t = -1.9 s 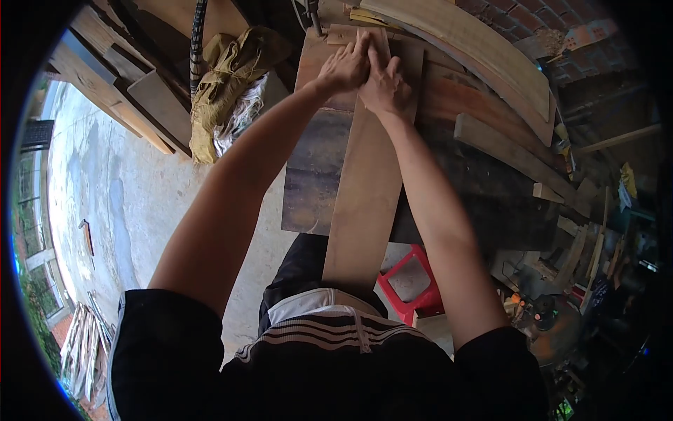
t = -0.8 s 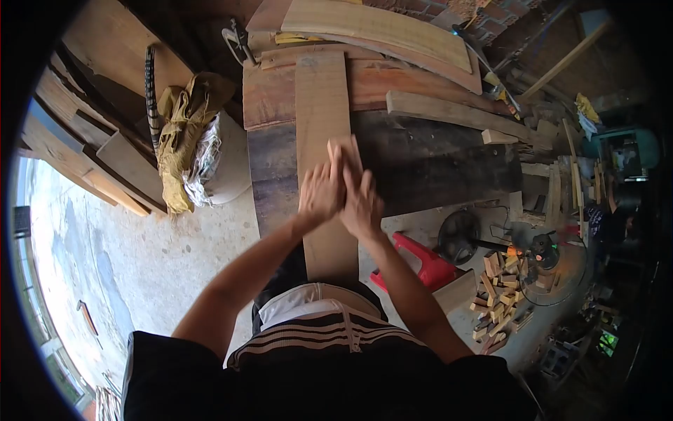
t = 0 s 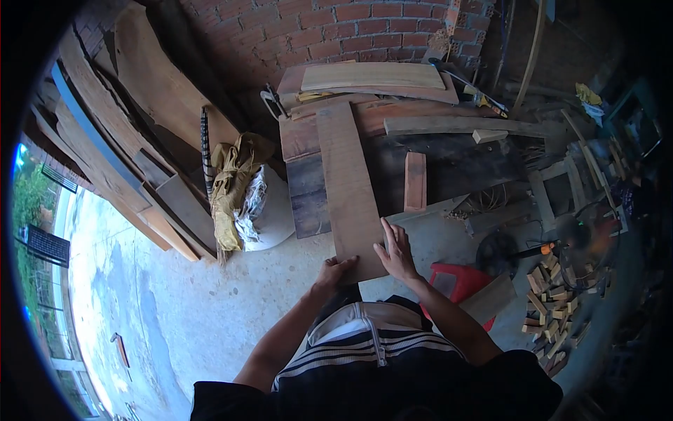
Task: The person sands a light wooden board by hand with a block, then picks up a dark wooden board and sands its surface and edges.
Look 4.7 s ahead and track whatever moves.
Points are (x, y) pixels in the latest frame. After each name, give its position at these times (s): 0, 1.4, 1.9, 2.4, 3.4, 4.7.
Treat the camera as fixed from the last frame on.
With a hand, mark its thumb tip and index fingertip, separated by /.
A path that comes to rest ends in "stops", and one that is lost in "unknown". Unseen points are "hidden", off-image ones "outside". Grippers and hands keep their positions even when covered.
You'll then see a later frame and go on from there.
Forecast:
long brown wooden board: (349, 187) (316, 148) (213, 218) (260, 249) (308, 188) (285, 221)
left hand: (354, 257)/(353, 260) (238, 211)/(248, 204) (148, 308)/(153, 305) (233, 266)/(235, 268) (302, 165)/(302, 166) (293, 211)/(295, 212)
right hand: (377, 243)/(385, 216) (318, 172)/(312, 174) (243, 219)/(238, 220) (302, 215)/(297, 214) (324, 197)/(323, 192) (343, 193)/(340, 192)

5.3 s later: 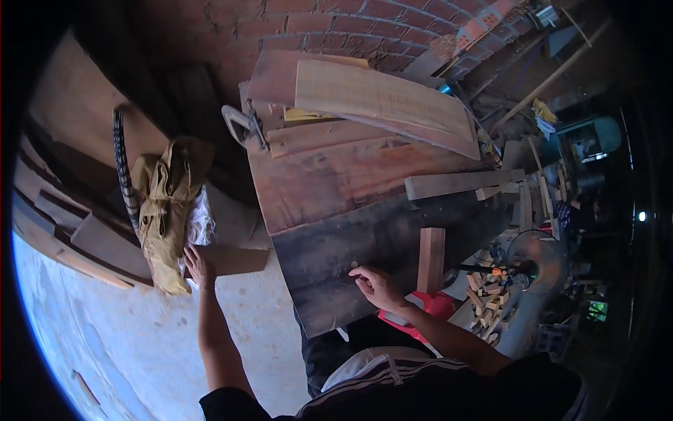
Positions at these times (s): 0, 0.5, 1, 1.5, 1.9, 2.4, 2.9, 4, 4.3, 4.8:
reddish sanding block: (431, 260) (431, 260) (431, 260) (431, 260) (431, 260) (431, 260) (431, 260) (382, 304) (363, 203) (367, 228)
pale yellowish wooden board: (389, 100) (386, 101) (384, 125) (382, 138) (370, 207) (361, 271) (348, 235) stops
left hand: (205, 262)/(189, 244) (223, 282)/(204, 260) (281, 255)/(267, 230) (326, 174)/(316, 161) (371, 294)/(364, 285) (370, 324)/(366, 317) (352, 298)/(335, 286) (385, 310)/(368, 288) (368, 207)/(352, 177) (369, 239)/(355, 209)
right hand: (358, 274)/(354, 271) (339, 124)/(340, 63) (351, 186)/(321, 126) (385, 156)/(378, 163) (408, 278)/(407, 276) (401, 302)/(398, 308) (384, 276)/(392, 263) (386, 323)/(397, 298) (366, 227)/(376, 188) (368, 258)/(378, 222)

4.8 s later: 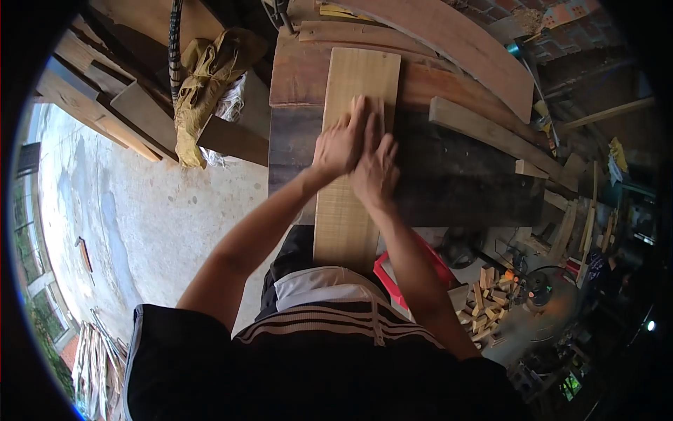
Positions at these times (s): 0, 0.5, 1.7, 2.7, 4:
reddish sanding block: (369, 128) (363, 68) (341, 61) (343, 105) (380, 127)
left hand: (363, 133)/(357, 97) (356, 69)/(350, 39) (335, 65)/(328, 39) (335, 114)/(327, 74) (368, 137)/(371, 95)
right hand: (356, 156)/(376, 116) (351, 92)/(367, 53) (326, 91)/(345, 49) (335, 140)/(348, 90) (367, 145)/(387, 105)

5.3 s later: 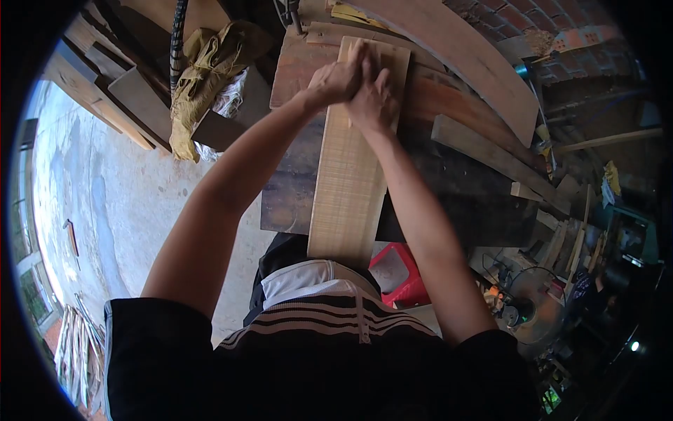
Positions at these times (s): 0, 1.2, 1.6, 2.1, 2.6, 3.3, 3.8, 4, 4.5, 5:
reddish sanding block: (364, 71) (360, 127) (438, 202) (457, 202) (457, 202) (457, 202) (457, 202) (457, 202) (454, 195) (341, 226)
pale yellowish wooden board: (355, 145) (355, 145) (355, 145) (349, 141) (347, 168) (352, 157) (353, 142) (351, 145) (357, 147) (362, 143)
left hand: (363, 68)/(355, 39) (354, 133)/(351, 93) (348, 218)/(350, 179) (330, 205)/(319, 172) (354, 223)/(347, 199) (345, 197)/(341, 183) (338, 180)/(320, 156) (337, 197)/(321, 162) (309, 235)/(311, 204) (335, 216)/(327, 178)
right hand: (346, 84)/(370, 49) (347, 153)/(366, 110) (426, 217)/(459, 198) (353, 252)/(378, 238) (350, 310)/(364, 291) (369, 243)/(384, 236) (369, 235)/(390, 224) (411, 224)/(444, 217) (442, 204)/(474, 190) (330, 254)/(352, 224)

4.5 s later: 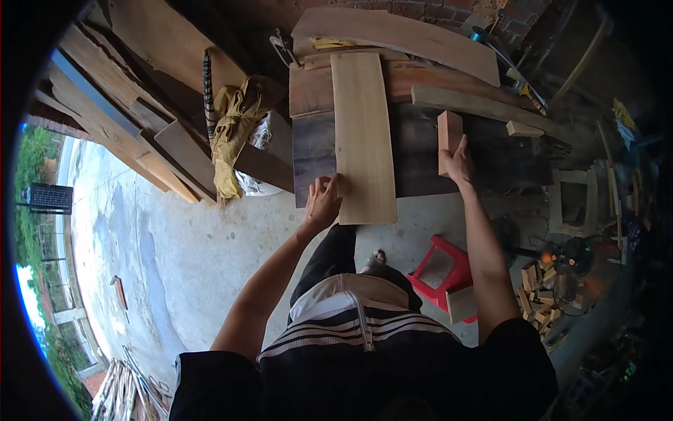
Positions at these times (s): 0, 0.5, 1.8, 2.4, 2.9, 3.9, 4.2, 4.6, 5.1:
reddish sanding block: (450, 142) (358, 181) (355, 154) (346, 94) (358, 85) (371, 71) (373, 88) (377, 143) (364, 69)
left hand: (337, 202)/(332, 174) (353, 177)/(339, 149) (351, 156)/(335, 131) (344, 92)/(329, 78) (356, 89)/(340, 70) (370, 74)/(355, 56) (370, 87)/(356, 70) (375, 152)/(359, 124) (362, 69)/(345, 54)
right hand: (443, 152)/(464, 132) (354, 207)/(362, 167) (350, 176)/(354, 141) (343, 113)/(348, 81) (357, 103)/(359, 72) (371, 87)/(371, 57) (368, 104)/(374, 73) (374, 158)/(377, 127) (360, 84)/(362, 55)

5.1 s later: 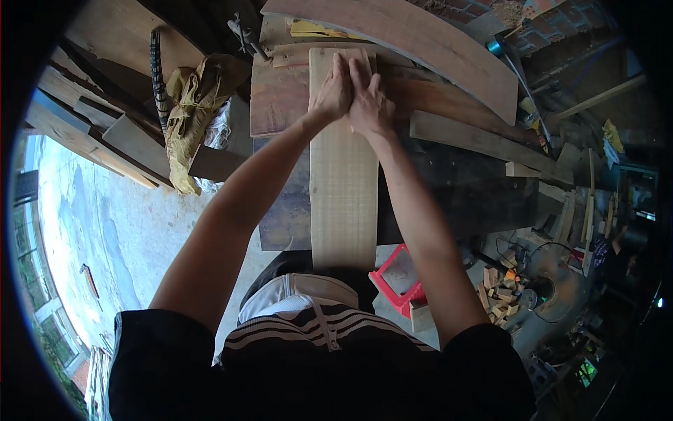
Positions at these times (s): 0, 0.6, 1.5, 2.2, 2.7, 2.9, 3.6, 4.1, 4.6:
reddish sanding block: (354, 80) (349, 101) (315, 115) (340, 209) (345, 85) (360, 187) (372, 84) (375, 203) (367, 75)
left hand: (353, 82)/(332, 54) (345, 108)/(325, 77) (312, 119)/(291, 92) (338, 219)/(318, 182) (343, 82)/(325, 56) (354, 194)/(337, 154) (369, 78)/(348, 52) (368, 214)/(357, 170) (364, 75)/(345, 51)
right hand: (346, 102)/(355, 61) (344, 122)/(349, 81) (316, 134)/(313, 96) (337, 228)/(339, 195) (338, 101)/(345, 65) (348, 207)/(360, 171) (365, 97)/(372, 62) (363, 219)/(376, 187) (357, 89)/(366, 54)

